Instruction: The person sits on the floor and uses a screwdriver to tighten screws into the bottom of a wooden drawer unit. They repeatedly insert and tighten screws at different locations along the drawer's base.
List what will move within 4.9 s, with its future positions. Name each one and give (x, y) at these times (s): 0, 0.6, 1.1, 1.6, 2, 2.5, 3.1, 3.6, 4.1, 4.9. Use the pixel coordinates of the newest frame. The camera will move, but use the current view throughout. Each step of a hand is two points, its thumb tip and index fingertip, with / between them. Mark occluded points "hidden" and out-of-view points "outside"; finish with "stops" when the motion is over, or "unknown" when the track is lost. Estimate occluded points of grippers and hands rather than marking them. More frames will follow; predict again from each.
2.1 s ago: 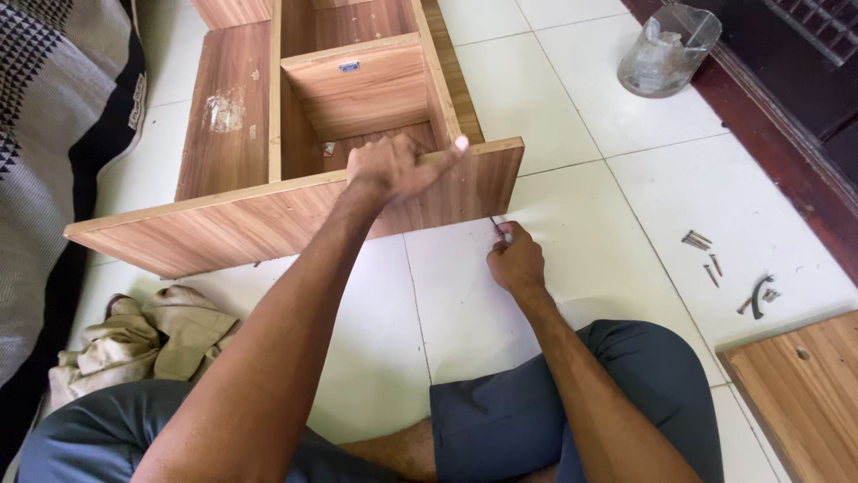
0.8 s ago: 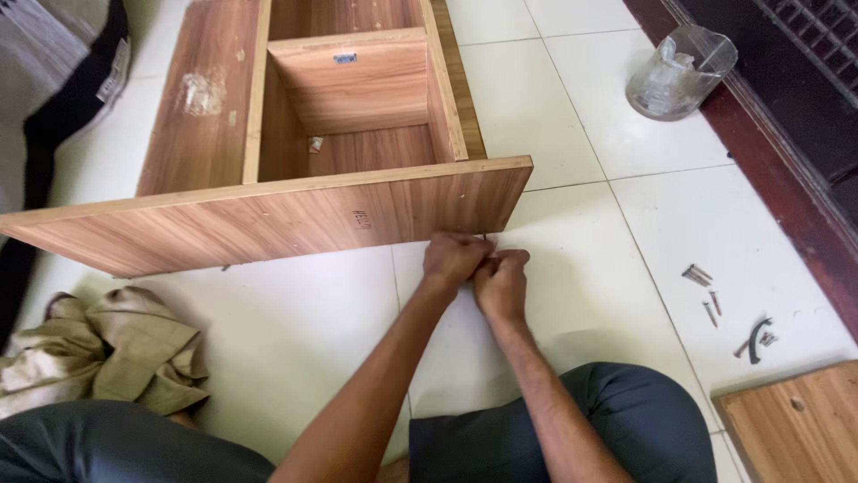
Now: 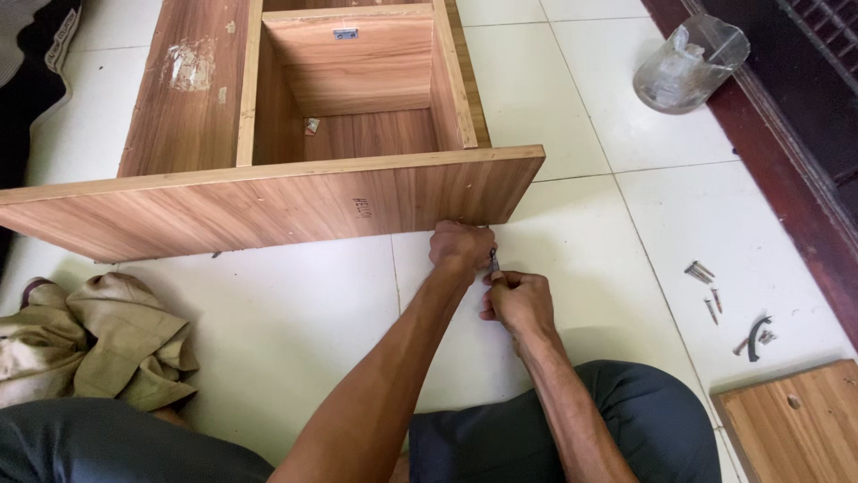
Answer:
wooden drawer unit: (319, 121) (319, 121) (321, 104) (317, 94) (315, 80) (319, 90) (319, 88) (321, 101) stops
small screwdriver: (495, 267) (483, 252) (476, 239) (474, 236) (475, 229) (473, 231) (473, 233) (469, 245) stops
left hand: (492, 235)/(476, 241) (488, 203)/(484, 145) (487, 193)/(457, 165) (482, 180)/(449, 147) (468, 167)/(422, 129) (477, 171)/(435, 140) (485, 169)/(444, 135) (476, 193)/(446, 164) (462, 201)/(451, 153) (461, 194)/(449, 161)
right hand: (496, 279)/(485, 285) (482, 253)/(469, 254) (472, 236)/(476, 242) (468, 233)/(461, 242) (472, 223)/(481, 228) (469, 225)/(467, 225) (482, 222)/(482, 221) (470, 240)/(454, 245) (464, 251)/(454, 250) (469, 247)/(454, 249)

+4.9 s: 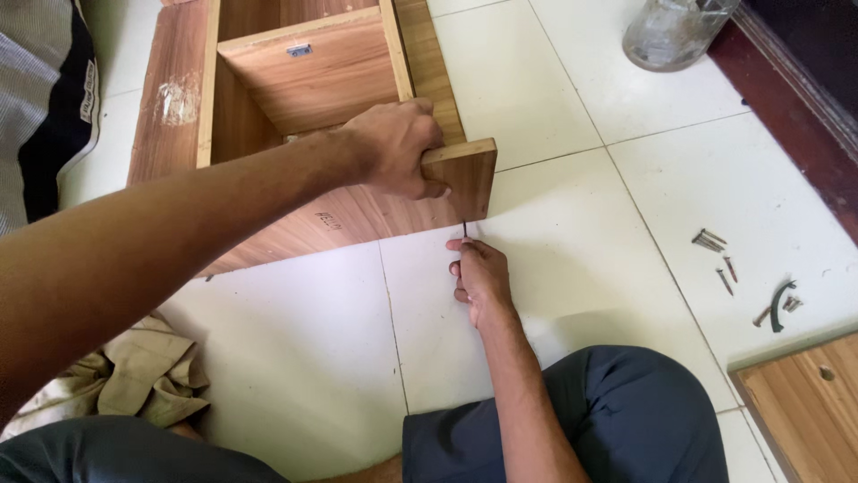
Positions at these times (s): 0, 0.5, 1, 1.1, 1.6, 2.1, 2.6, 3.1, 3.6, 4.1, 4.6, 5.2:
wooden drawer unit: (302, 118) (300, 119) (295, 112) (291, 102) (289, 102) (312, 78) (312, 80) (314, 92) (315, 90) (307, 91) (308, 91) (304, 78)
small screwdriver: (465, 240) (466, 236) (460, 249) (454, 243) (456, 236) (506, 167) (489, 173) (494, 180) (489, 183) (485, 191) (483, 183) (481, 176)
left hand: (442, 192)/(428, 158) (448, 211)/(411, 164) (435, 199)/(418, 157) (425, 196)/(403, 150) (431, 191)/(396, 143) (494, 100)/(451, 20) (473, 116)/(421, 64) (481, 132)/(440, 77) (470, 123)/(428, 82) (464, 131)/(425, 69) (470, 130)/(427, 82) (462, 125)/(417, 83)
right hand: (466, 244)/(450, 248) (467, 245)/(453, 246) (458, 239)/(444, 242) (459, 230)/(440, 234) (454, 235)/(446, 255) (505, 167)/(495, 197) (486, 170)/(485, 174) (506, 180)/(501, 194) (487, 184)/(480, 191) (489, 182)/(481, 184) (498, 182)/(491, 190) (479, 183)/(460, 191)

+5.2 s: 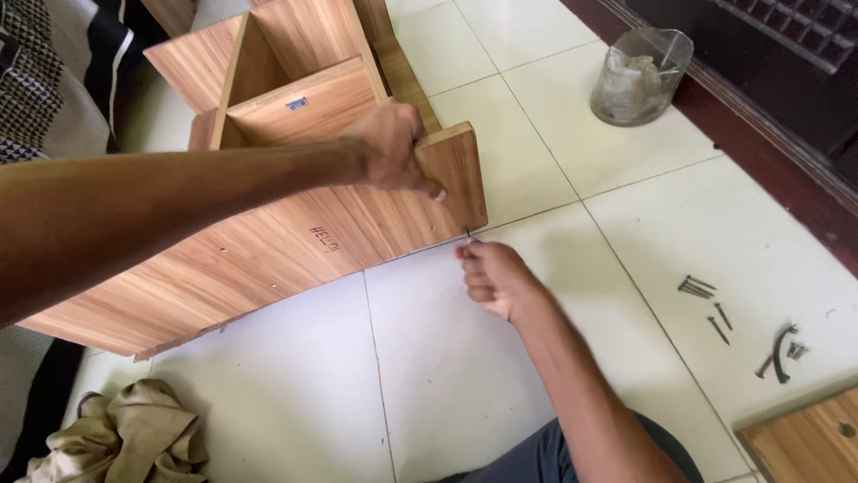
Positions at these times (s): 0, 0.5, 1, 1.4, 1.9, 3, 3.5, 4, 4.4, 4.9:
wooden drawer unit: (302, 177) (304, 183) (297, 185) (299, 166) (304, 175) (305, 188) (297, 194) stops
small screwdriver: (471, 243) (475, 254) (475, 260) (472, 248) (471, 267) (473, 270) (483, 277) stops
left hand: (442, 204)/(401, 171) (444, 203)/(401, 178) (441, 216)/(398, 186) (442, 214)/(401, 188) (443, 220)/(401, 194) (445, 232)/(415, 212) (446, 235)/(421, 199) (452, 218)/(436, 166) (461, 300)/(456, 291) (479, 268)/(456, 265)
right hand: (470, 250)/(452, 259) (485, 246)/(472, 249) (475, 256)/(470, 266) (467, 255)/(458, 265) (474, 258)/(461, 266) (477, 263)/(461, 281) (493, 266)/(473, 277) (490, 282)/(477, 284) (483, 274)/(470, 285) (481, 272)/(475, 283)

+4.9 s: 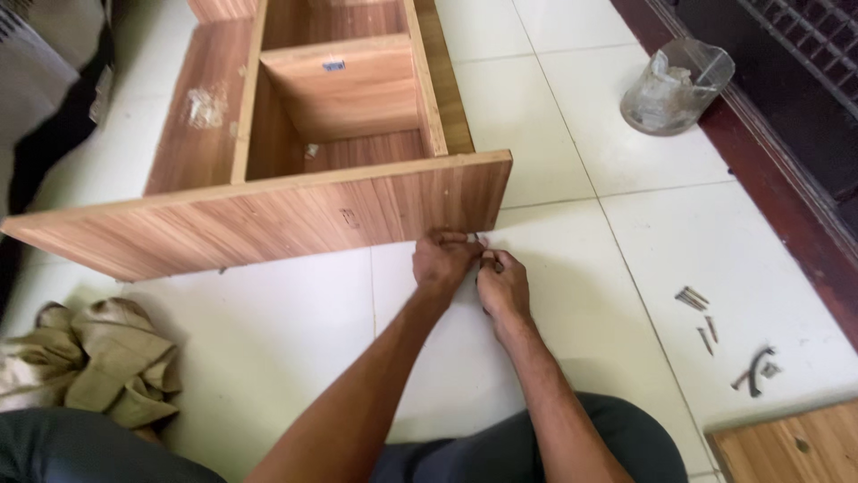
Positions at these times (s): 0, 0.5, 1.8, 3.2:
small screwdriver: (481, 252) (479, 260) (480, 267) (491, 270)
left hand: (484, 245)/(460, 239) (480, 242)/(459, 239) (486, 263)/(485, 267) (493, 256)/(487, 273)
right hand: (485, 250)/(476, 259) (478, 270)/(489, 270) (487, 279)/(493, 291) (497, 281)/(486, 283)

